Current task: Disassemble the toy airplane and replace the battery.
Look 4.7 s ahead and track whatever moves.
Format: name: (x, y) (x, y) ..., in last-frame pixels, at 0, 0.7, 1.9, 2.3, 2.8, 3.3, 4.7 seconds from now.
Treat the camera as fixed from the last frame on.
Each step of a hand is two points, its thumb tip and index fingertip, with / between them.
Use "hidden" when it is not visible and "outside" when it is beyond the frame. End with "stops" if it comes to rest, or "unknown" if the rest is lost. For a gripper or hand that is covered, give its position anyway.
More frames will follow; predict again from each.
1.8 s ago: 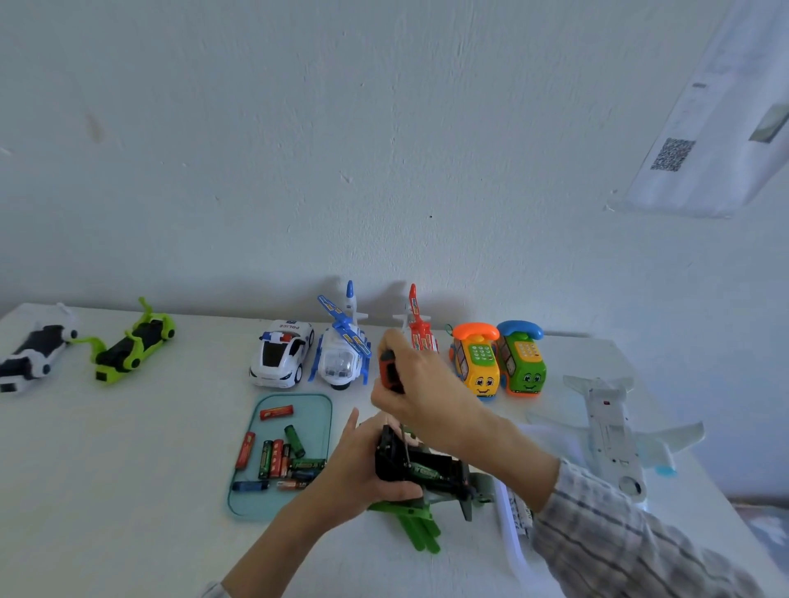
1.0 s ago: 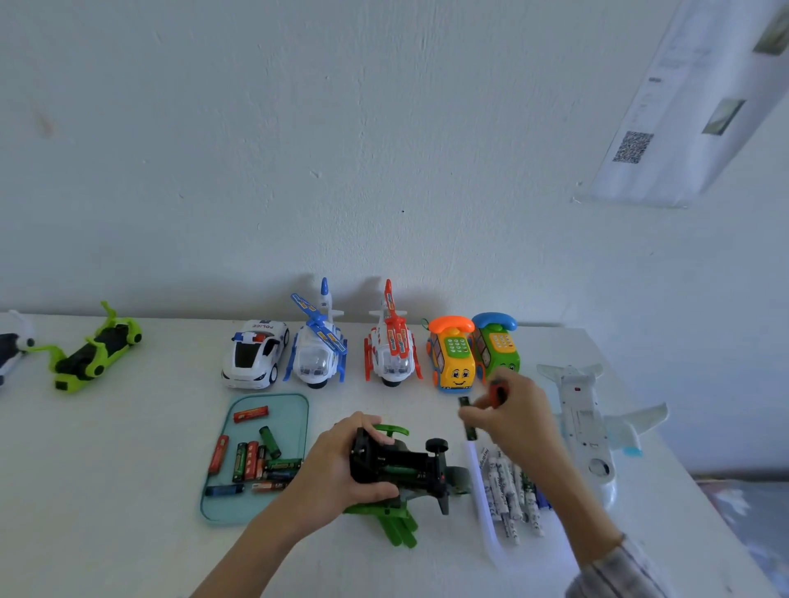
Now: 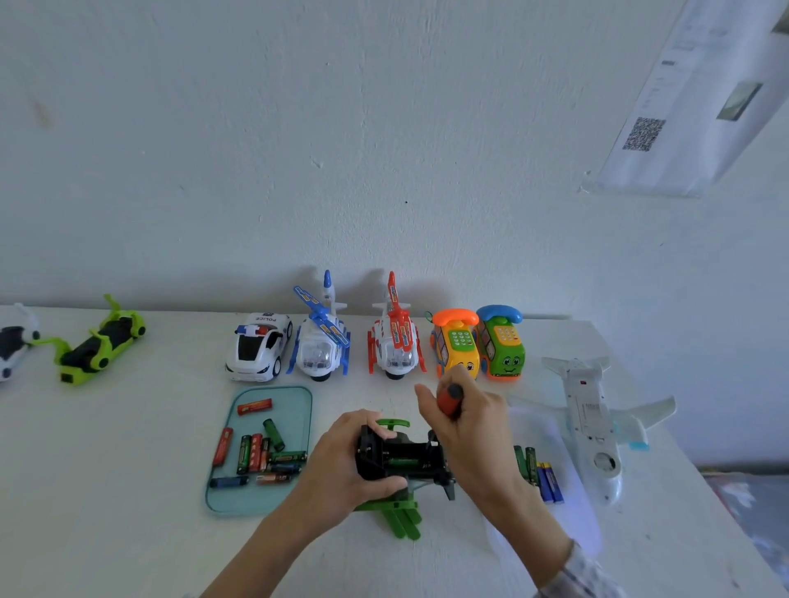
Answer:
green toy helicopter: (402, 469) (403, 465) (401, 470) (405, 467) (240, 419) (62, 468) (60, 528)
red-handled screwdriver: (449, 409) (488, 426) (437, 436) (533, 444) (389, 440) (341, 442) (319, 487)
green AA battery: (403, 464) (407, 454) hidden (509, 472) hidden hidden hidden
green AA battery: (288, 456) (288, 456) (288, 456) (288, 456) (288, 456) (288, 456) (96, 508)
left hand: (407, 485)/(389, 434) (407, 479)/(391, 431) (410, 488)/(398, 433) (413, 491)/(395, 438) (253, 446)/(231, 401) (42, 497)/(54, 442) (60, 553)/(70, 487)
right hand: (416, 384)/(445, 407) (508, 391)/(500, 420) (417, 437)/(429, 445) (521, 464)/(528, 466) (395, 448)/(392, 431) (326, 457)/(330, 443) (98, 505)/(94, 517)

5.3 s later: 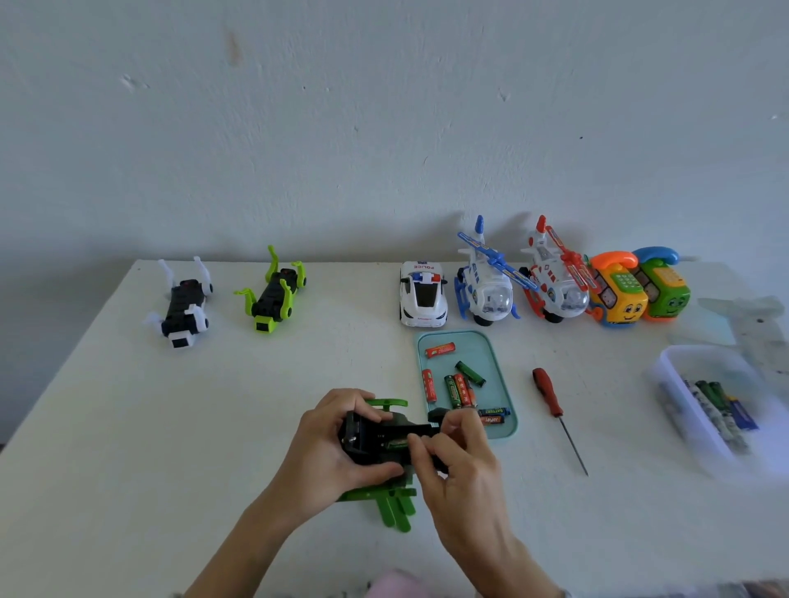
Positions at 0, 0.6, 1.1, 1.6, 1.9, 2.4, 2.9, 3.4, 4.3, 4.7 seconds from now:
green toy helicopter: (390, 454) (396, 450) (403, 448) (403, 446) (403, 448) (397, 449) (395, 452) (395, 450) (405, 447) (405, 448)
green AA battery: (470, 374) (470, 374) (469, 374) (493, 361) (464, 381) (418, 432) (404, 433) (401, 434) (406, 429) (407, 430)
right hand: (413, 429)/(423, 456) (431, 409)/(438, 443) (483, 384)/(479, 361) (486, 383)/(491, 346) (462, 396)/(466, 364) (412, 438)/(433, 437) (413, 440)/(419, 436) (402, 436)/(423, 455) (444, 400)/(458, 399) (453, 385)/(457, 384)

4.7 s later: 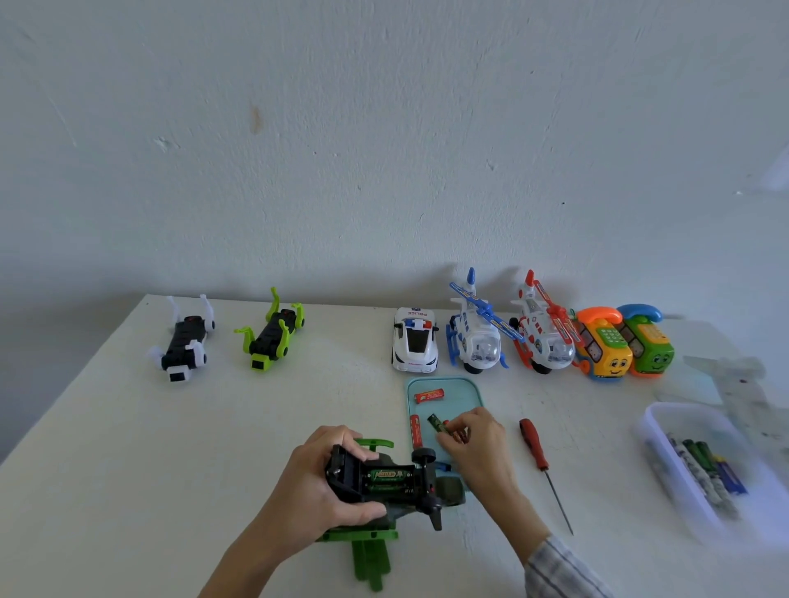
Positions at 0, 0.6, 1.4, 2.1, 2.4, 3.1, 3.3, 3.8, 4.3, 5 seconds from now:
green toy helicopter: (385, 493) (385, 492) (363, 490) (386, 487) (392, 489) (339, 445) stops
red-handled screwdriver: (545, 469) (545, 469) (545, 469) (545, 469) (545, 469) (545, 469) (539, 465) (526, 457) (363, 373) (328, 376)
green AA battery: (439, 427) (438, 428) (373, 470) hidden hidden hidden hidden hidden hidden hidden
left hand: (387, 513)/(367, 459) (386, 514)/(368, 458) (386, 509)/(373, 450) (401, 486)/(397, 447) (404, 492)/(410, 469) (334, 446)/(341, 427) (336, 444)/(341, 425) (340, 461)/(338, 425) (345, 438)/(342, 425) (343, 438)/(341, 425)
right hand: (439, 431)/(443, 430) (429, 427)/(442, 418) (386, 487)/(360, 486) (399, 510)/(419, 430) (400, 512)/(422, 436) (362, 469)/(358, 405) (456, 406)/(462, 386) (506, 431)/(517, 435) (385, 354)/(402, 350) (354, 369)/(366, 353)

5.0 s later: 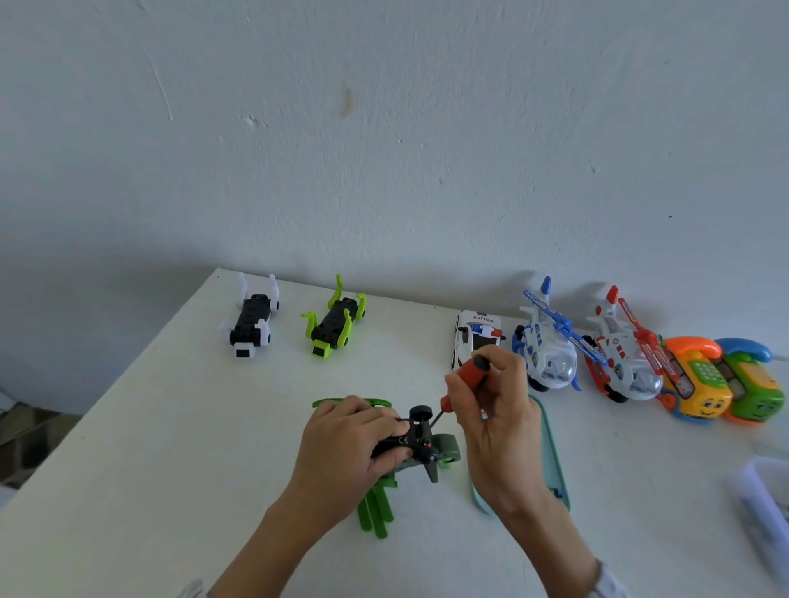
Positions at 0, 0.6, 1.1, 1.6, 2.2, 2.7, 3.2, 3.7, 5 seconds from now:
red-handled screwdriver: (450, 399) (448, 392) (442, 394) (434, 382) (442, 368) (428, 368) (434, 365) (437, 369) (439, 373)
right hand: (445, 382)/(465, 368) (449, 380)/(466, 363) (443, 379)/(463, 361) (428, 381)/(437, 347) (431, 373)/(449, 339) (418, 375)/(432, 337) (429, 374)/(453, 335) (427, 374)/(458, 341) (430, 387)/(436, 350)

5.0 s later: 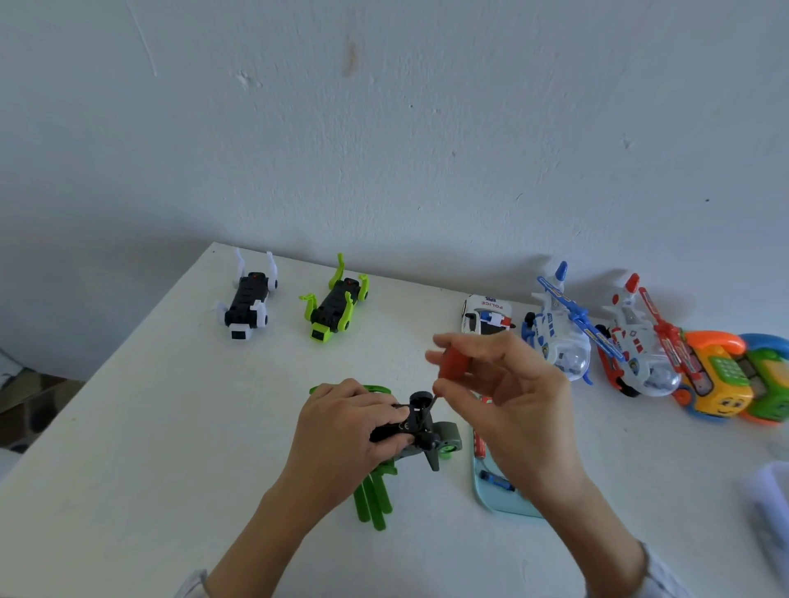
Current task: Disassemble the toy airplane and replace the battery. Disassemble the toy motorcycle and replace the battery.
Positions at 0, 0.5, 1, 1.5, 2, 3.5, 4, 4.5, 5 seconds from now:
green toy helicopter: (399, 439) (399, 440) (400, 439) (401, 436) (400, 437) (411, 377) (421, 324) (419, 314) (419, 314)
red-handled screwdriver: (446, 380) (442, 378) (441, 378) (447, 374) (448, 378) (465, 432) (453, 374) (453, 381) (556, 412)
left hand: (411, 434)/(407, 417) (413, 433)/(408, 417) (414, 435)/(410, 416) (413, 432)/(409, 416) (412, 433)/(408, 415) (393, 350)/(428, 363) (402, 325)/(416, 317) (380, 345)/(381, 326) (348, 340)/(314, 285)
right hand: (435, 388)/(444, 350) (433, 380)/(439, 339) (441, 369)/(442, 319) (437, 369)/(473, 341) (432, 371)/(460, 347) (422, 416)/(427, 401) (409, 331)/(431, 339) (423, 336)/(444, 351) (583, 379)/(582, 391)

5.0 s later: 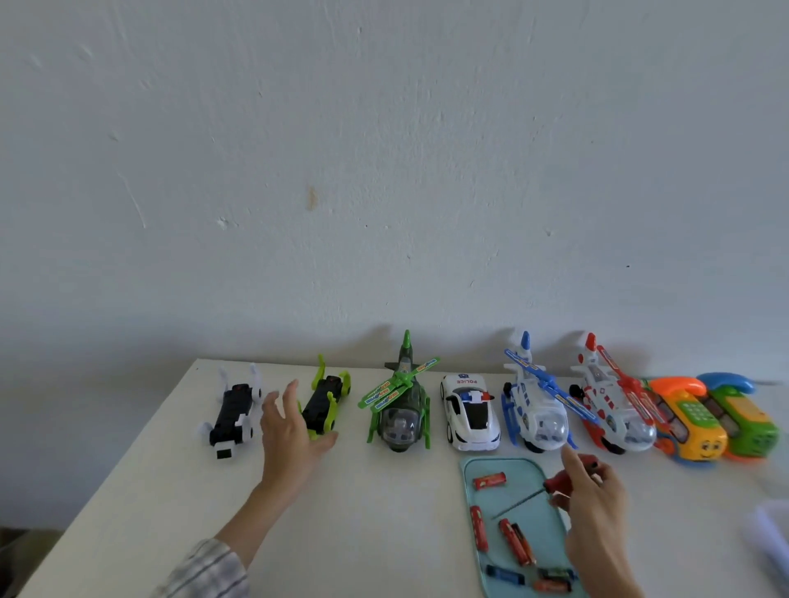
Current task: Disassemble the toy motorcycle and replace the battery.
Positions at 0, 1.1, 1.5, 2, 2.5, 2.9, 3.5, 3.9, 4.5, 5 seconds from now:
red-handled screwdriver: (547, 488) (350, 507) (398, 490) (512, 547) outside (709, 582) (703, 576) (679, 545) (726, 572) outside
green and black robot dog toy: (322, 402) (322, 430) (371, 427) (470, 457) (623, 515) outside outside outside outside (633, 594)
white and black robot dog toy: (233, 415) (233, 415) (233, 415) (264, 450) (392, 542) (407, 543) (419, 553) stops
left hand: (336, 441)/(298, 390) (293, 474)/(298, 438) (269, 437)/(197, 411) (269, 462)/(215, 437) (400, 578)/(354, 515) (419, 581)/(368, 520) outside/(613, 551) outside/(636, 549) outside/(636, 544) outside/(636, 543)
right hand: (565, 449)/(567, 462) (322, 427)/(322, 440) (371, 416)/(376, 426) (481, 463)/(481, 459) (636, 524)/(638, 505) outside/(672, 580) outside/(653, 564) (665, 551)/(654, 529) (689, 581)/(667, 538) outside/(661, 579)

